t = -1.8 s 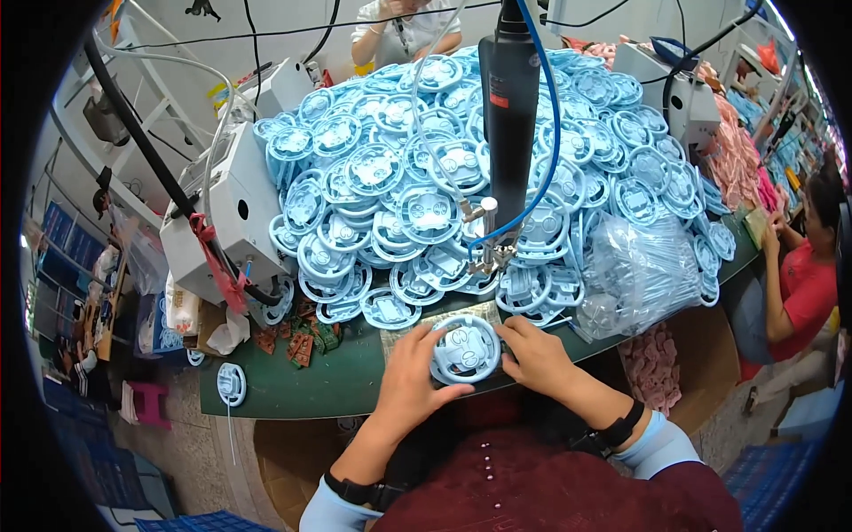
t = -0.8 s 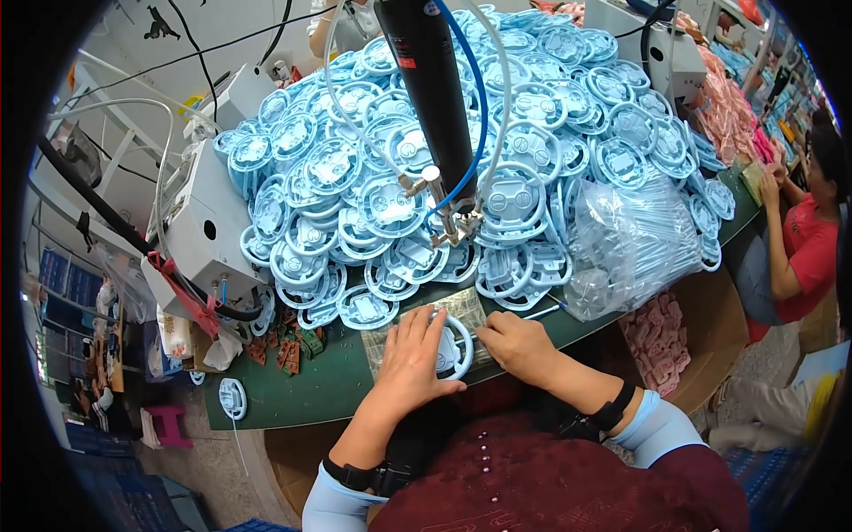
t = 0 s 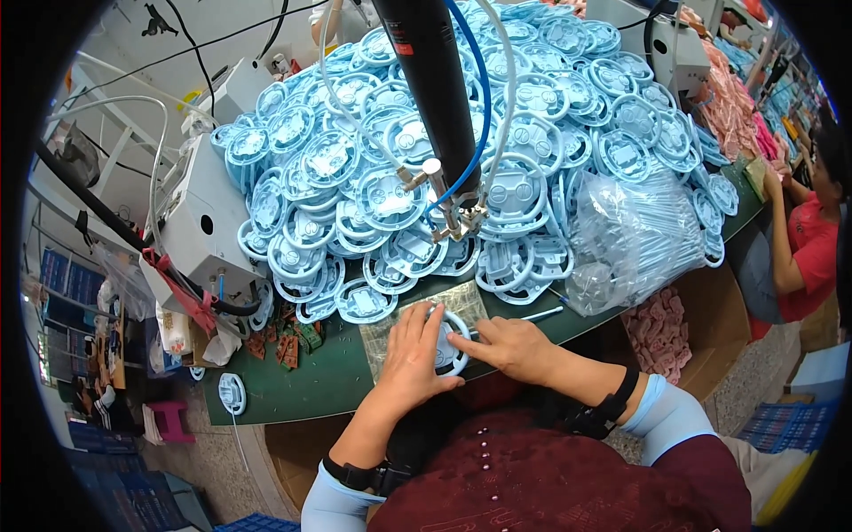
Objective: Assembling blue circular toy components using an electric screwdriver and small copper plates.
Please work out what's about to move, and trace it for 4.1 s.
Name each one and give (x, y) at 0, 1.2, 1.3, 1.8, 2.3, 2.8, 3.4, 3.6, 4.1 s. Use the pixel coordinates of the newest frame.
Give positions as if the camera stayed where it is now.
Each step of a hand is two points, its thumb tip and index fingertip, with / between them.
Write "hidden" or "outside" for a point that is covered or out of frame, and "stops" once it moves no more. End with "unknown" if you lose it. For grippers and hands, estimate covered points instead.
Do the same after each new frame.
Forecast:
black electric screwdriver: (435, 82) (430, 50) (426, 51) (432, 77) (393, 139) (400, 116) (351, 150) (369, 152) (428, 76)
thin blue plastic stick: (524, 319) (477, 295) (481, 289) (509, 310) (495, 318) (485, 317) (478, 325) (476, 326) (496, 311)
left hand: (457, 380)/(441, 307) (437, 316)/(426, 312) (436, 306)/(422, 299) (461, 367)/(438, 313) (459, 370)/(444, 322) (458, 374)/(424, 324) (453, 381)/(428, 334) stops
right hand: (484, 350)/(451, 336) (373, 136)/(389, 89) (358, 165)/(370, 112) (357, 199)/(347, 103) (337, 238)/(350, 165) (335, 215)/(351, 146) (313, 237)/(320, 175) (325, 240)/(328, 182) (353, 186)/(351, 103)

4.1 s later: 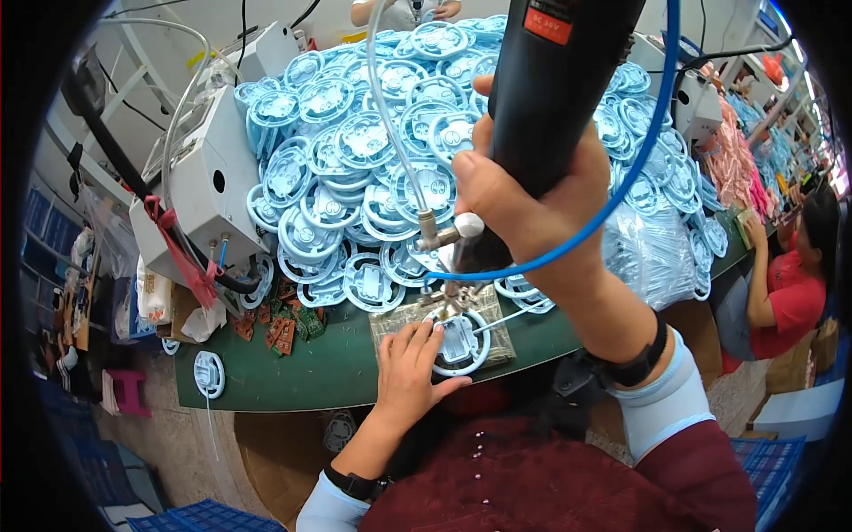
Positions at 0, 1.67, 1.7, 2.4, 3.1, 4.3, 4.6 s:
black electric screwdriver: (549, 86) (544, 175) (550, 181) (581, 128) (607, 191) (435, 140) (463, 168)
thin blue plastic stick: (509, 318) hidden hidden (525, 318) (532, 361) (510, 403) (524, 386)
left hand: (462, 380)/(440, 331) (470, 368)/(453, 318) (470, 366)/(453, 316) (475, 360)/(480, 325) (476, 360)/(487, 337) (490, 364)/(488, 360) (488, 366)/(494, 354)
right hand: (460, 167)/(475, 85) (463, 267)/(486, 200) (466, 271)/(487, 205) (511, 198)/(535, 122) (505, 248)/(528, 195) (378, 235)/(379, 162) (363, 278)/(361, 171)

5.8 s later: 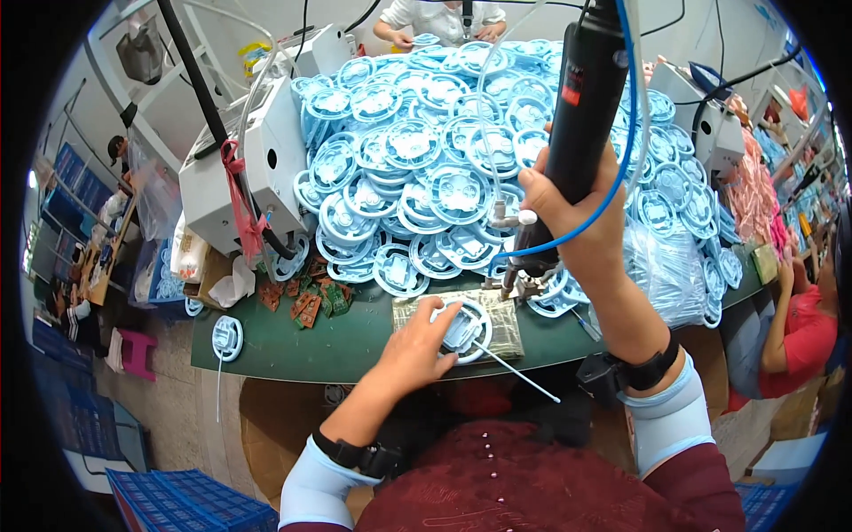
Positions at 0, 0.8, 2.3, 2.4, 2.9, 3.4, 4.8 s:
black electric screwdriver: (583, 120) (571, 104) stops
blue toy wheel front cover: (461, 332) (348, 371) hidden hidden hidden hidden hidden
blue toy wheel back shell: (461, 329) (348, 366) hidden hidden hidden hidden hidden
thin blue plastic stick: (518, 374) (392, 386) hidden hidden hidden hidden hidden
blue toy wheel back shell: (399, 270) (399, 270) (456, 326) (462, 329) (497, 310) (474, 332) (462, 332)
small copper circuit board: hidden hidden hidden hidden (412, 329) (419, 338) (457, 336)
left hand: (456, 353)/(461, 310) (363, 384)/(324, 365) (308, 317)/(304, 318) (319, 323)/(318, 325) (406, 332)/(407, 332) (418, 351)/(413, 339) (457, 339)/(459, 329)
right hand: (526, 177)/(546, 128) (576, 222)/(588, 190) (490, 349)/(478, 335) (495, 349)/(484, 335) (521, 322)/(515, 317) (507, 355)/(493, 339) (490, 370)/(477, 355)

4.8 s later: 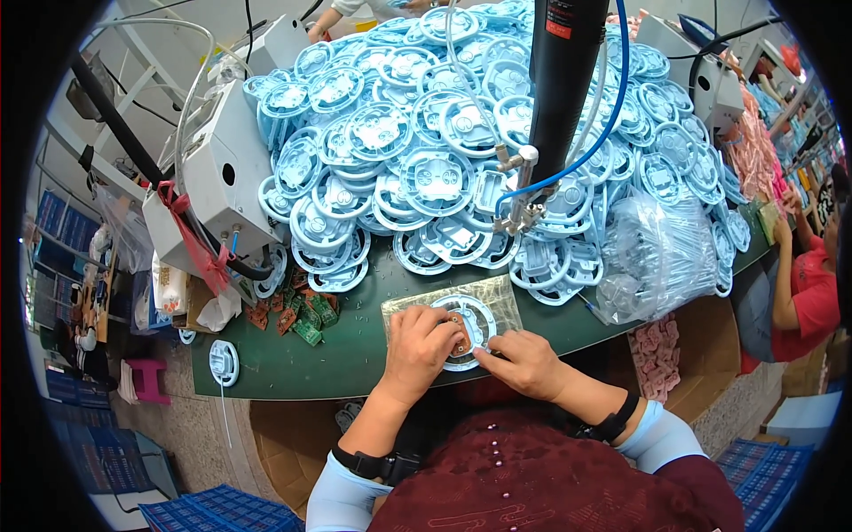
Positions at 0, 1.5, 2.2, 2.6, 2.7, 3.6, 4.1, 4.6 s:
thin blue plastic stick: hidden hidden hidden hidden hidden (559, 321) (542, 329) (543, 323)
right hand: (496, 367)/(479, 353) (652, 237)/(647, 221) (629, 279)/(625, 274) (644, 276)/(642, 277) (649, 276)/(649, 277) (533, 326)/(530, 318) (517, 335)/(519, 330) (518, 332)/(519, 326)

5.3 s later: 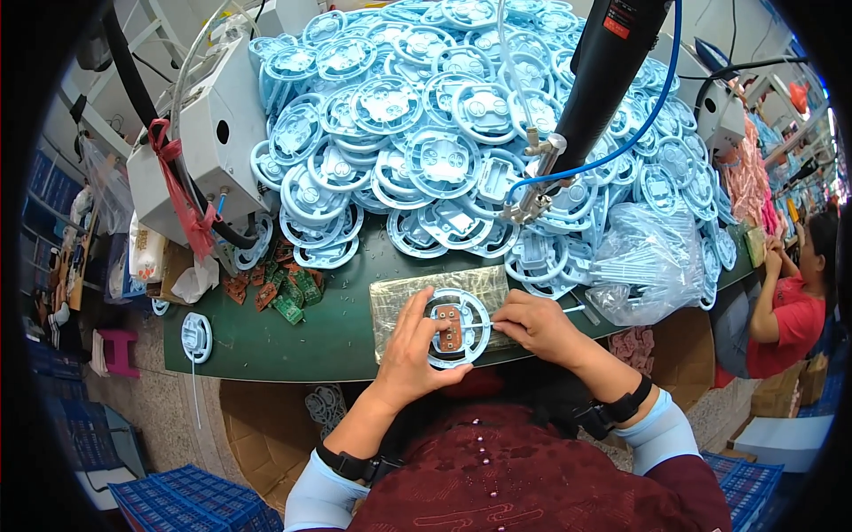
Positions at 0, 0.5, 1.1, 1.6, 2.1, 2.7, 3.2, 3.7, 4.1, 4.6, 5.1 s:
black electric screwdriver: (606, 64) (606, 64) (606, 64) (625, 54) (698, 71) (565, 116) (604, 73) (522, 89) (521, 100) (600, 154) (641, 192)
thin blue plastic stick: (527, 317) (526, 320) (523, 321) (525, 319) (525, 320) (509, 324) (529, 324) (513, 327) (519, 327) hidden hidden
left hand: (464, 364)/(447, 322) (463, 365)/(447, 325) (461, 367)/(445, 327) (466, 353)/(447, 322) (450, 331)/(445, 324) (445, 335)/(442, 324) (446, 334)/(444, 320) (446, 340)/(446, 324) (445, 341)/(446, 325) (438, 342)/(437, 333) (438, 347)/(451, 326)
right hand: (500, 328)/(498, 320) (498, 331)/(496, 321) (595, 186)/(606, 137) (540, 132)/(541, 40) (593, 117)/(588, 27) (459, 207)/(475, 124) (482, 159)/(498, 67) (434, 168)/(453, 92) (439, 184)/(459, 109) (460, 256)/(482, 143) (474, 289)/(494, 201)

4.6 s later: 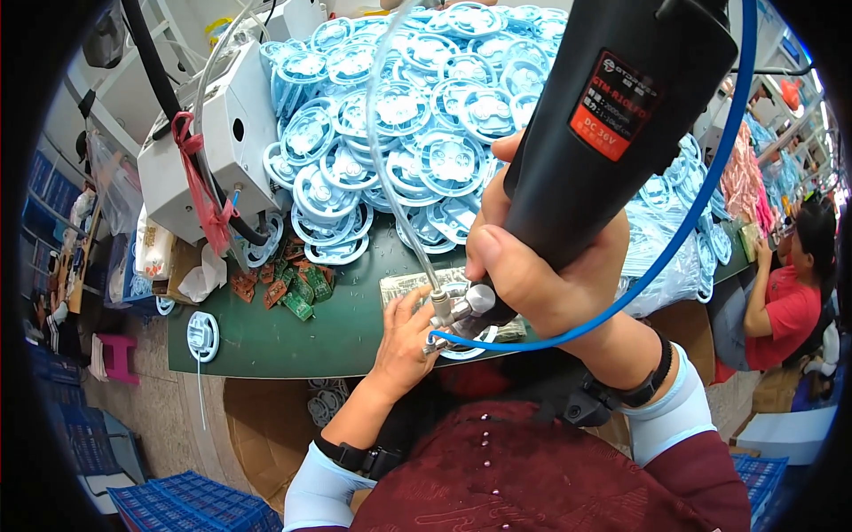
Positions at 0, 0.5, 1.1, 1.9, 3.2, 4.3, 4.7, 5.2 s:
black electric screwdriver: (596, 146) (632, 180) (611, 135) (646, 125) (604, 73) stops
blue toy wheel back shell: (461, 326) (456, 318) (462, 317) (469, 311) (463, 311) (463, 312) (467, 313) (470, 313)
thin blue plastic stick: hidden hidden hidden hidden (520, 298) (548, 305) (550, 304) (550, 297)
blue toy wheel front cover: hidden hidden hidden hidden (415, 301) (460, 305) (465, 308) (468, 309)
left hand: (446, 336)/(445, 327) (446, 341)/(459, 319) (447, 333)/(457, 310) (458, 326)/(458, 307) (411, 323)/(398, 293) (454, 339)/(434, 290) (437, 325)/(425, 292) (437, 320)/(439, 298)
right hand: (480, 232)/(498, 136) (491, 266)/(509, 184) (498, 220)/(516, 132) (530, 198)/(554, 111) (497, 321)/(498, 305) (462, 357)/(474, 257) (475, 349)/(467, 263) (478, 351)/(463, 271)

